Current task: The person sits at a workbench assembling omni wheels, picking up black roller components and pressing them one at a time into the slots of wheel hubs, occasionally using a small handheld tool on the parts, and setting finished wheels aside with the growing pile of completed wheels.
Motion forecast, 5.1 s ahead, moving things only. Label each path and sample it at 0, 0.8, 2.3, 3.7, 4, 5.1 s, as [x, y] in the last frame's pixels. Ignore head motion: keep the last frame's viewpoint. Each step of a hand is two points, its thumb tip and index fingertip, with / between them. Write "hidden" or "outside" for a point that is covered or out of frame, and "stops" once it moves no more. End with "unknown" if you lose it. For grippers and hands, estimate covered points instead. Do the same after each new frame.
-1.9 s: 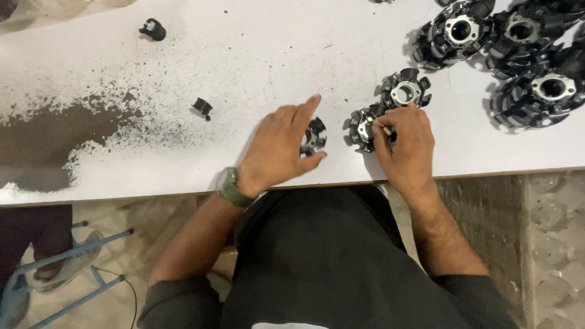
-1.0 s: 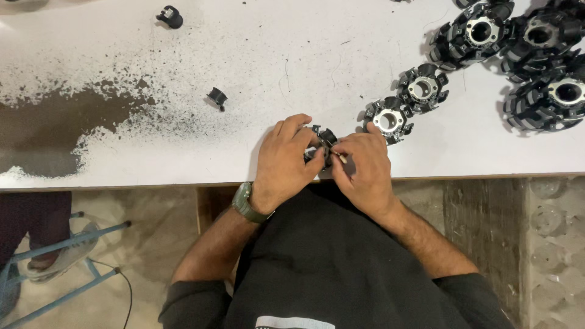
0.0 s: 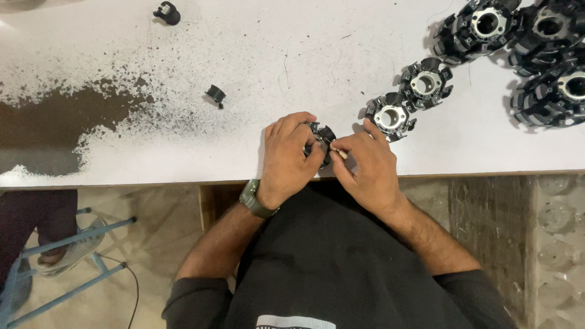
small blade with taped handle: [339, 152] [342, 150] [338, 153] [383, 144] [441, 133] [502, 141]
black wheel hub with metal center: [316, 143] [315, 144] [317, 151] [322, 150] [362, 118] [492, 75]
left hand: [317, 145]/[312, 146] [314, 143]/[309, 128] [308, 141]/[308, 132] [324, 153]/[297, 109] [375, 152]/[367, 92] [484, 116]/[522, 42]
right hand: [335, 152]/[337, 146] [336, 148]/[339, 142] [331, 152]/[331, 145] [381, 148]/[391, 144] [440, 140]/[451, 137] [499, 149]/[515, 148]

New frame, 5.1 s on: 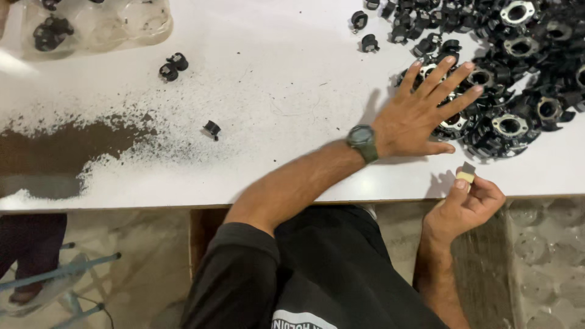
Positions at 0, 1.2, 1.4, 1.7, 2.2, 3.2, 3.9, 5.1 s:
small blade with taped handle: [466, 174] [360, 174] [360, 174] [330, 170] [323, 165] [328, 199] [329, 209] [325, 171]
small black roller: [212, 129] [278, 157] [281, 160] [306, 180] [317, 181] stops
left hand: [447, 151]/[469, 92] [279, 163]/[266, 146] [283, 167]/[277, 148] [293, 189]/[296, 178] [305, 192]/[315, 177] [306, 195]/[306, 187] [304, 191]/[304, 185] [299, 186]/[299, 180]
right hand: [464, 180]/[477, 180] [361, 181]/[367, 175] [362, 181]/[368, 173] [330, 194]/[327, 179] [315, 194]/[319, 173] [322, 197]/[325, 191] [319, 202]/[322, 200] [314, 194]/[321, 179]

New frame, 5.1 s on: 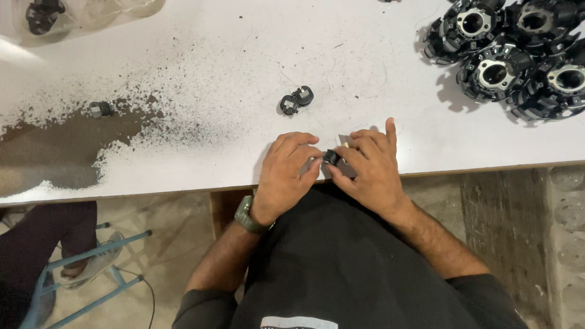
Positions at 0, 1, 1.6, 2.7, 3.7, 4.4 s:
small blade with taped handle: [343, 143] [346, 159] [338, 165] [394, 124] [354, 146] [351, 180]
small black roller: [331, 157] [331, 158] [334, 157] [358, 86] [341, 162] [341, 162]
left hand: [316, 162]/[316, 155] [319, 163]/[315, 162] [324, 167]/[320, 166] [352, 97]/[375, 51] [325, 170]/[324, 162] [330, 172]/[326, 168]
right hand: [332, 168]/[339, 153] [340, 170]/[341, 164] [338, 174]/[336, 170] [395, 128]/[402, 121] [346, 174]/[349, 156] [346, 179]/[349, 173]

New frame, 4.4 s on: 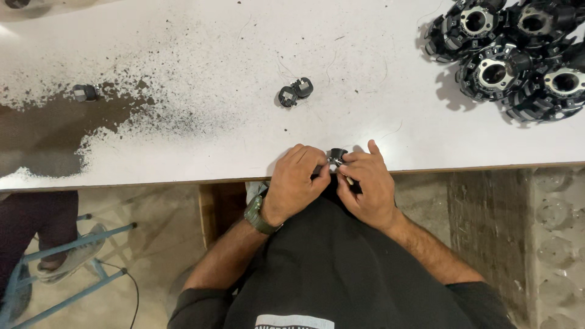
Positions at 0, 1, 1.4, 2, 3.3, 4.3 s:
small blade with taped handle: [346, 175] [365, 144] [336, 138] [340, 137] [339, 174] [338, 133]
small black roller: [337, 157] [376, 112] stops
small black roller: [288, 96] [298, 109] [317, 152] [323, 150] stops
left hand: [325, 167]/[321, 163] [308, 115]/[294, 102] [320, 163]/[317, 143] [312, 162]/[312, 156] [312, 163]/[312, 157] [313, 156]/[314, 146]
right hand: [340, 174]/[344, 169] [365, 153]/[366, 147] [330, 171]/[330, 146] [327, 165]/[335, 146] [333, 170]/[335, 167] [330, 162]/[334, 143]

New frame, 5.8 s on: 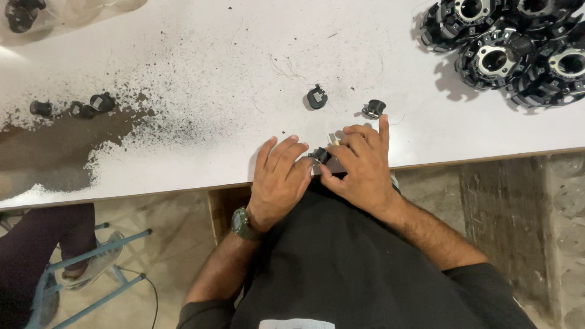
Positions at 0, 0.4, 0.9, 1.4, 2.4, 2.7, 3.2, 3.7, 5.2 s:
small blade with taped handle: [335, 140] [331, 140] [336, 136] [335, 136] [340, 171] [340, 171] [341, 171] [342, 168] [356, 154]
small black roller: [321, 155] [319, 157] [324, 154] [323, 154] [331, 153] [332, 153] [332, 152] [332, 149] [348, 133]
left hand: [307, 166]/[308, 159] [305, 158]/[304, 154] [311, 156]/[311, 147] [311, 156]/[309, 147] [320, 153]/[320, 156] [320, 154]/[320, 156] [320, 155]/[320, 157] [320, 155]/[320, 155] [317, 127]/[311, 125]
right hand: [324, 167]/[330, 151] [324, 170]/[327, 150] [329, 167]/[331, 147] [330, 167]/[331, 147] [337, 171]/[340, 166] [336, 170]/[339, 167] [337, 171]/[341, 168] [337, 168]/[343, 166] [352, 149]/[354, 147]

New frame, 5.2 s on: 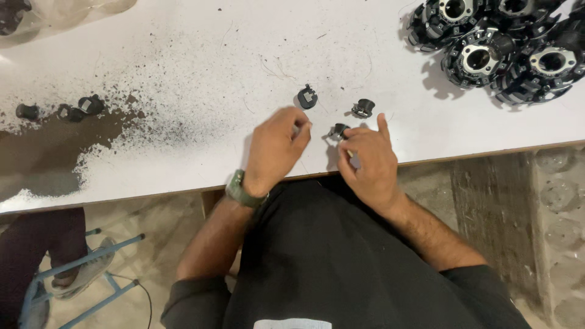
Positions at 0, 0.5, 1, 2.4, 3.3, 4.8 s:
small blade with taped handle: [348, 154] [334, 132] [323, 141] [327, 170] hidden [322, 134]
small black roller: [307, 97] [308, 137] [310, 155] [313, 151] [310, 153] [309, 148]
small black roller: [339, 133] [360, 109] stops
left hand: [309, 127]/[303, 125] [316, 144]/[304, 129] [292, 169]/[289, 163] [304, 164]/[301, 164] [302, 165]/[301, 163] [299, 157]/[297, 152]
right hand: [344, 148]/[346, 146] [327, 162]/[329, 144] [312, 167]/[320, 150] [322, 169]/[323, 162] [320, 173]/[321, 173] [312, 160]/[316, 142]

